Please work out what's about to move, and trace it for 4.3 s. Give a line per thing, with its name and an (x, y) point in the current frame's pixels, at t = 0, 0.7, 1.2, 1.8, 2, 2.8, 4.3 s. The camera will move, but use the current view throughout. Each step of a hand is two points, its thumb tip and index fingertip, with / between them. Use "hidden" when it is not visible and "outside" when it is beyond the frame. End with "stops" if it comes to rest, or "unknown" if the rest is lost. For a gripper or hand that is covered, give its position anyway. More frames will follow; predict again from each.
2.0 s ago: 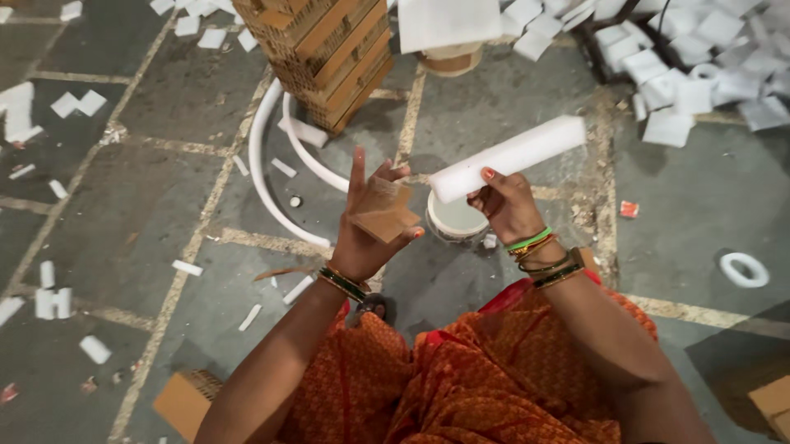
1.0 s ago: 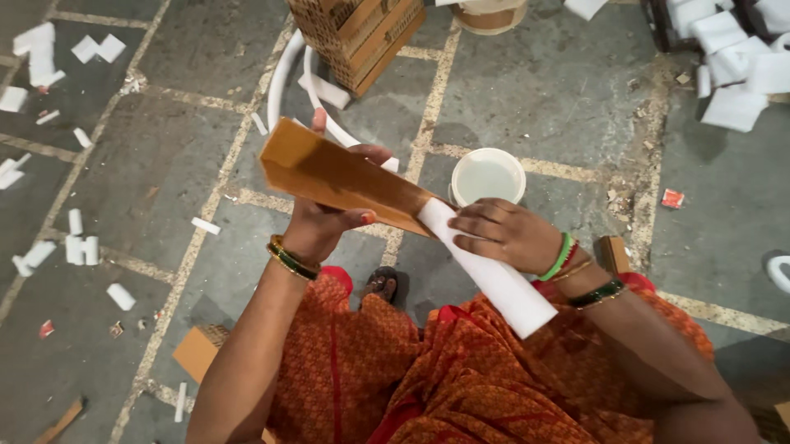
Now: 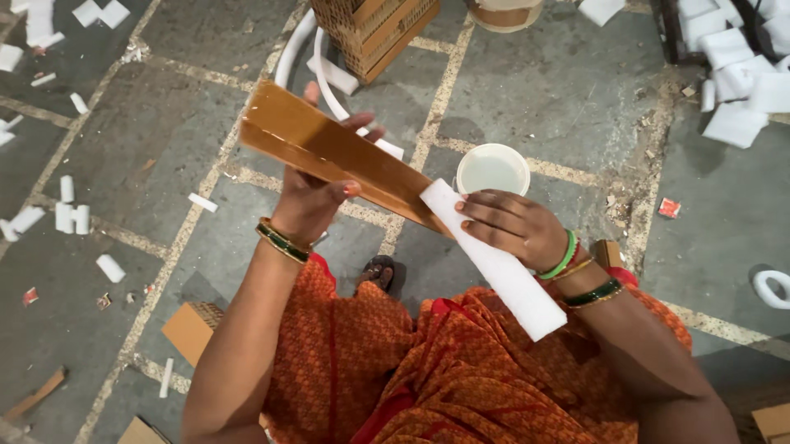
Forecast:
brown L-shaped cardboard edge protector: (343, 160) (366, 165) (340, 164) (362, 160) (342, 161) (337, 159) (344, 171)
long white foam block: (492, 259) (466, 264) (490, 262) (483, 231) (503, 236) (537, 142) (502, 150)
left hand: (358, 192)/(316, 88) (389, 202)/(359, 106) (348, 192)/(295, 90) (380, 186)/(325, 91) (334, 174)/(280, 87) (372, 186)/(322, 119) (384, 200)/(321, 114)
right hand: (476, 237)/(465, 222) (457, 252)/(430, 228) (486, 244)/(468, 233) (471, 223)/(454, 204) (484, 223)/(472, 206) (505, 171)/(519, 161) (478, 171)/(500, 162)

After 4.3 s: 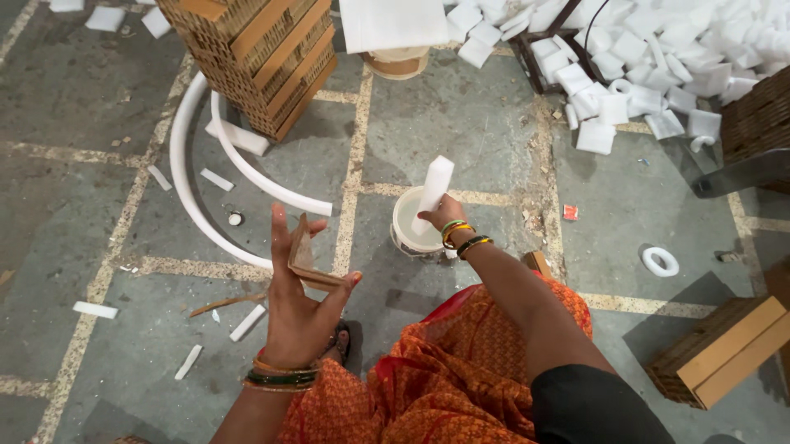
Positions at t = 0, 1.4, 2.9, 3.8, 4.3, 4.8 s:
brown L-shaped cardboard edge protector: (309, 259) (320, 251) (298, 200) (410, 256) (419, 289) (420, 309)
long white foam block: (432, 191) (434, 197) (468, 156) (468, 161) (476, 157) (463, 160)
left hand: (355, 278)/(274, 207) (352, 271)/(276, 202) (345, 218)/(237, 169) (432, 277)/(420, 204) (451, 316)/(456, 275) (441, 335)/(443, 293)
right hand: (415, 214)/(432, 201) (413, 211)/(425, 214) (465, 154)/(453, 164) (425, 206)/(434, 186) (433, 186)/(452, 172) (429, 183)/(441, 170)

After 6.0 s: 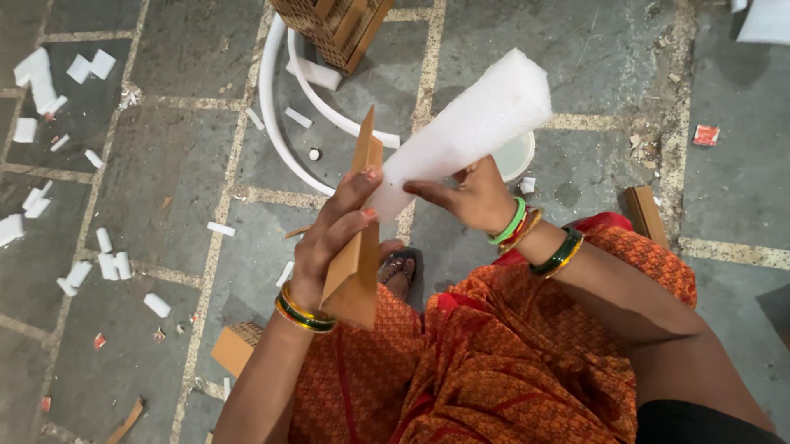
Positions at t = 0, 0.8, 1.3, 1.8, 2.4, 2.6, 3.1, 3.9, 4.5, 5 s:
brown L-shaped cardboard edge protector: (360, 222) (363, 257) (378, 269) (376, 256) (364, 256) (348, 259) (318, 257) (402, 224) (449, 211) (422, 247)
long white foam block: (459, 132) (489, 83) (485, 92) (513, 60) (488, 82) (497, 105) (477, 189) (509, 109) (541, 64) (505, 66)
left hand: (400, 246)/(374, 215) (406, 293)/(368, 270) (417, 323)/(391, 320) (409, 334)/(366, 325) (395, 324)/(345, 315) (388, 318)/(336, 299) (374, 295)/(302, 269) (438, 261)/(438, 241) (476, 273)/(495, 241) (471, 288)/(465, 260)
right hand: (412, 191)/(411, 166) (446, 124)/(461, 101) (437, 131)/(449, 113) (464, 99)/(488, 77) (448, 120)/(459, 106) (447, 127)/(467, 90) (457, 152)/(455, 127) (456, 170)/(454, 142) (475, 105)/(485, 91) (469, 101)/(492, 76)

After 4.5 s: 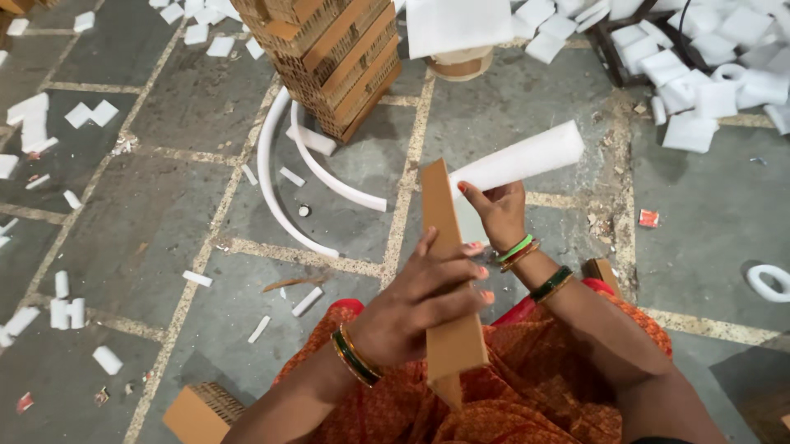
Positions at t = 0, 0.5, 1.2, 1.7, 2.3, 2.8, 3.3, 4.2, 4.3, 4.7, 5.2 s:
brown L-shaped cardboard edge protector: (447, 274) (425, 304) (401, 282) (417, 278) (400, 285) (387, 265) (390, 269) (387, 267) (390, 263) (375, 260) (384, 283)
long white foam block: (516, 159) (485, 157) (494, 186) (489, 166) (479, 180) (471, 215) (492, 230) (489, 230) (499, 236) (500, 202) (469, 202)
left hand: (468, 332)/(488, 301) (466, 344)/(465, 315) (430, 313)/(434, 287) (447, 308)/(453, 274) (434, 311)/(435, 262) (414, 299)/(412, 242) (410, 291)/(409, 223) (412, 288)/(409, 219) (413, 288)/(410, 220) (425, 291)/(393, 203) (425, 299)/(409, 235)
right hand: (462, 186)/(470, 176) (455, 182)/(474, 164) (442, 237)/(441, 223) (442, 200)/(448, 189) (441, 216)/(439, 206) (442, 253)/(438, 230) (461, 279)/(464, 217) (468, 269)/(466, 212) (474, 279)/(480, 211) (460, 238)/(460, 206) (438, 243)/(434, 226)

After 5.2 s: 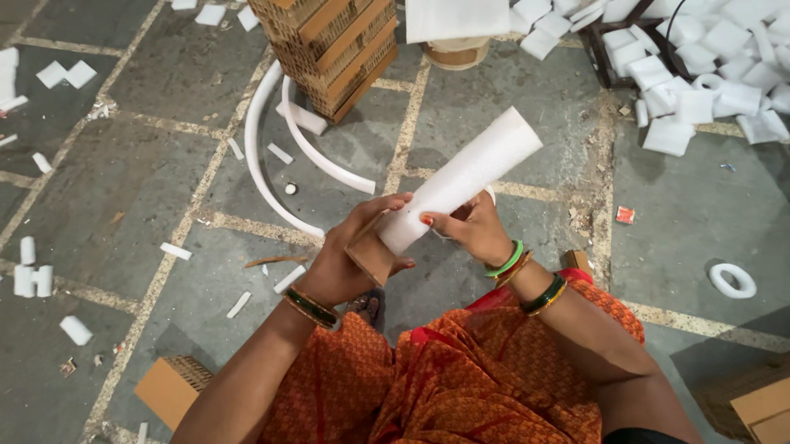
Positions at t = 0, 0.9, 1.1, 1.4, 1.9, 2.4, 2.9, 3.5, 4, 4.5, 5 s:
brown L-shaped cardboard edge protector: (373, 250) (308, 262) (285, 252) (294, 258) (288, 245) (263, 226) (323, 246) (330, 250) (337, 236) (323, 224) (353, 235)
long white foam block: (460, 179) (467, 159) (473, 155) (511, 152) (460, 250) (477, 225) (468, 235) (456, 207) (476, 247) (467, 217) (454, 196)
left hand: (413, 270)/(401, 203) (366, 287)/(333, 218) (341, 280)/(262, 216) (346, 287)/(274, 226) (343, 273)/(262, 204) (291, 261)/(201, 197) (373, 270)/(338, 211) (376, 282)/(325, 222) (396, 256)/(351, 186) (372, 246)/(317, 176) (400, 238)/(364, 171)
right hand: (427, 219)/(424, 201) (439, 189)/(448, 173) (444, 190)/(457, 178) (466, 165)/(475, 150) (431, 239)/(428, 213) (454, 211)/(458, 187) (436, 219)/(437, 195) (449, 196)/(452, 175) (433, 218)/(444, 194) (447, 204)/(453, 185) (421, 205)/(422, 195)

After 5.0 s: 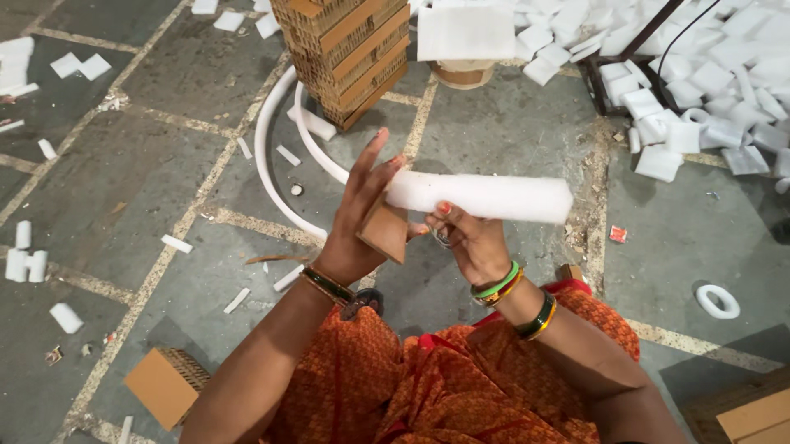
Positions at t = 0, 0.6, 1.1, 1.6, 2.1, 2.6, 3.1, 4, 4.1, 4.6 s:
brown L-shaped cardboard edge protector: (385, 224) (386, 209) (392, 211) (384, 234) (320, 240) (307, 232) (302, 229) (375, 189) (388, 191) (408, 199)
long white foam block: (479, 197) (490, 200) (519, 188) (599, 145) (676, 275) (563, 269) (542, 258) (541, 239) stops
left hand: (429, 232)/(404, 159) (407, 234)/(416, 174) (410, 252)/(429, 184) (394, 267)/(400, 186) (345, 269)/(339, 195) (320, 269)/(308, 209) (322, 258)/(309, 205) (407, 230)/(407, 166) (425, 239)/(384, 121) (446, 255)/(446, 160)
right hand: (445, 204)/(446, 195) (474, 222)/(462, 198) (471, 231)/(475, 196) (531, 168)/(539, 159) (638, 280)/(654, 277) (544, 268)/(559, 253) (528, 266)/(557, 239) (544, 224)/(531, 219) (469, 268)/(478, 191) (432, 256)/(451, 168)

